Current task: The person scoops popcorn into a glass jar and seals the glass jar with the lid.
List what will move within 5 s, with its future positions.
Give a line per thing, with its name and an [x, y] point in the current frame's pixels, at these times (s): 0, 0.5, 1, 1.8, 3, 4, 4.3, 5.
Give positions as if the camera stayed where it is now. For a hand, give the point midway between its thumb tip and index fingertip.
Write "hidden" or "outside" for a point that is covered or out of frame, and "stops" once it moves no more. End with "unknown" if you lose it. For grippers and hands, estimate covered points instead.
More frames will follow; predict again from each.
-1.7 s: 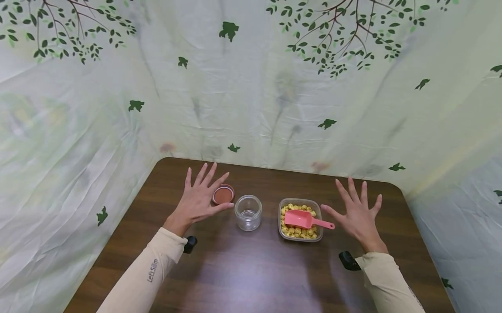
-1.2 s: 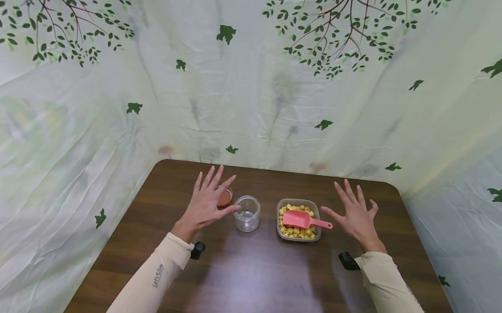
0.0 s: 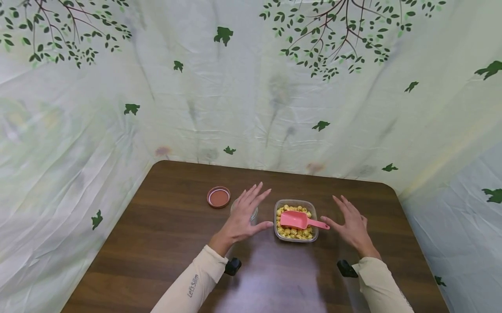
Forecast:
pink plastic scoop: [300, 221] [300, 221] [300, 221] [300, 220] [301, 220] [315, 214] [320, 212] [318, 209]
left hand: [264, 205] [273, 212] [278, 221] [273, 221] stops
right hand: [321, 206] [321, 212] [319, 218] [315, 223] [315, 222] [327, 210] [330, 208] [321, 205]

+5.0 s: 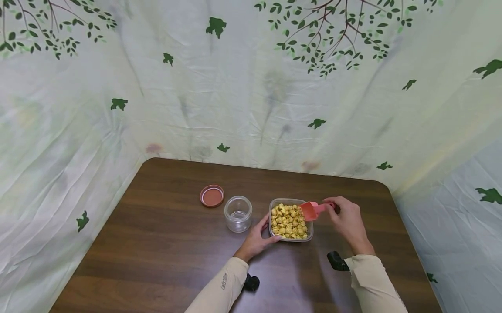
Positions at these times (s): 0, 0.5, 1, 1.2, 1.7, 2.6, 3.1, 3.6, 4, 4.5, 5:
pink plastic scoop: [315, 210] [309, 212] [306, 215] [306, 215] [305, 216] [302, 218] [299, 218] stops
right hand: [317, 205] [311, 210] [312, 210] [312, 210] [314, 210] [311, 214] [306, 215] stops

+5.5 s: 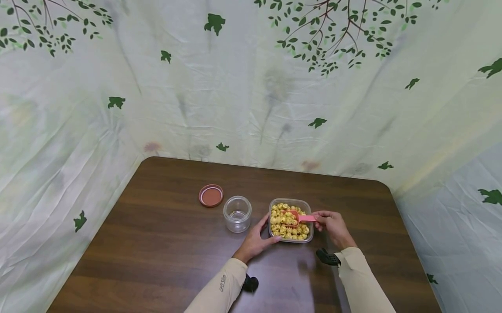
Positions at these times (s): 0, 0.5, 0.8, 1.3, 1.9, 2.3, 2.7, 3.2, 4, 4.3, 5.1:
pink plastic scoop: [298, 217] [298, 217] [298, 217] [300, 217] [301, 217] [301, 215] [301, 213] [301, 210] [298, 208] [296, 208] [285, 204]
left hand: [267, 224] [267, 224] [268, 223] [267, 224] [268, 224] [268, 224] [265, 225] [258, 236] [221, 242] [213, 232] [221, 210]
right hand: [307, 215] [308, 215] [309, 216] [312, 217] [313, 218] [315, 217] [316, 215] [316, 213] [314, 210] [312, 209] [300, 203]

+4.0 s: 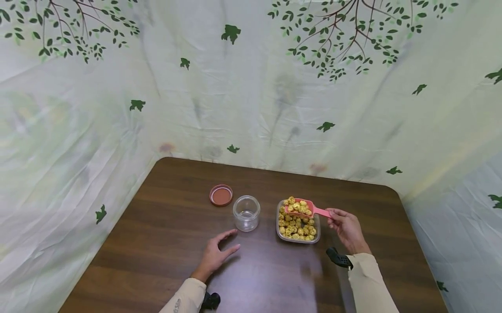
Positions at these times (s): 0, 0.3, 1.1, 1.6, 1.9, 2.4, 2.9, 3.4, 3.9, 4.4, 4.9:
pink plastic scoop: [306, 209] [304, 208] [293, 204] [283, 201] [279, 200] [273, 200] [269, 200] [267, 200] [266, 199] [267, 199] [270, 198]
left hand: [231, 238] [224, 228] [232, 209] [235, 210] [236, 209] stops
right hand: [322, 211] [320, 210] [308, 204] [299, 200] [293, 198] [287, 196] [282, 195] [280, 191] [276, 190] [277, 192] [283, 192]

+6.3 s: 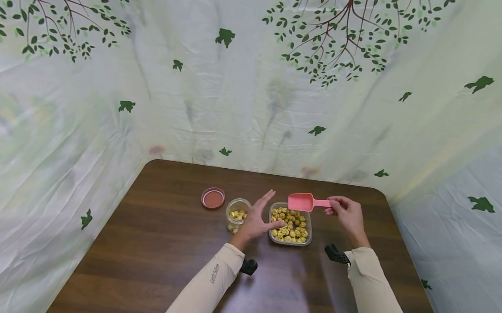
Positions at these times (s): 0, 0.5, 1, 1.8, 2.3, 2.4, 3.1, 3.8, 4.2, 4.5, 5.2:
pink plastic scoop: [307, 203] [309, 209] [309, 212] [305, 214] [301, 216] [301, 216] [301, 218] [298, 219] [298, 220] [295, 220] [294, 221]
left hand: [273, 207] [271, 216] [270, 222] stops
right hand: [322, 199] [323, 205] [320, 207] [309, 208] [310, 209] [310, 209] [309, 211] [305, 211] [304, 213] [301, 213] [301, 216]

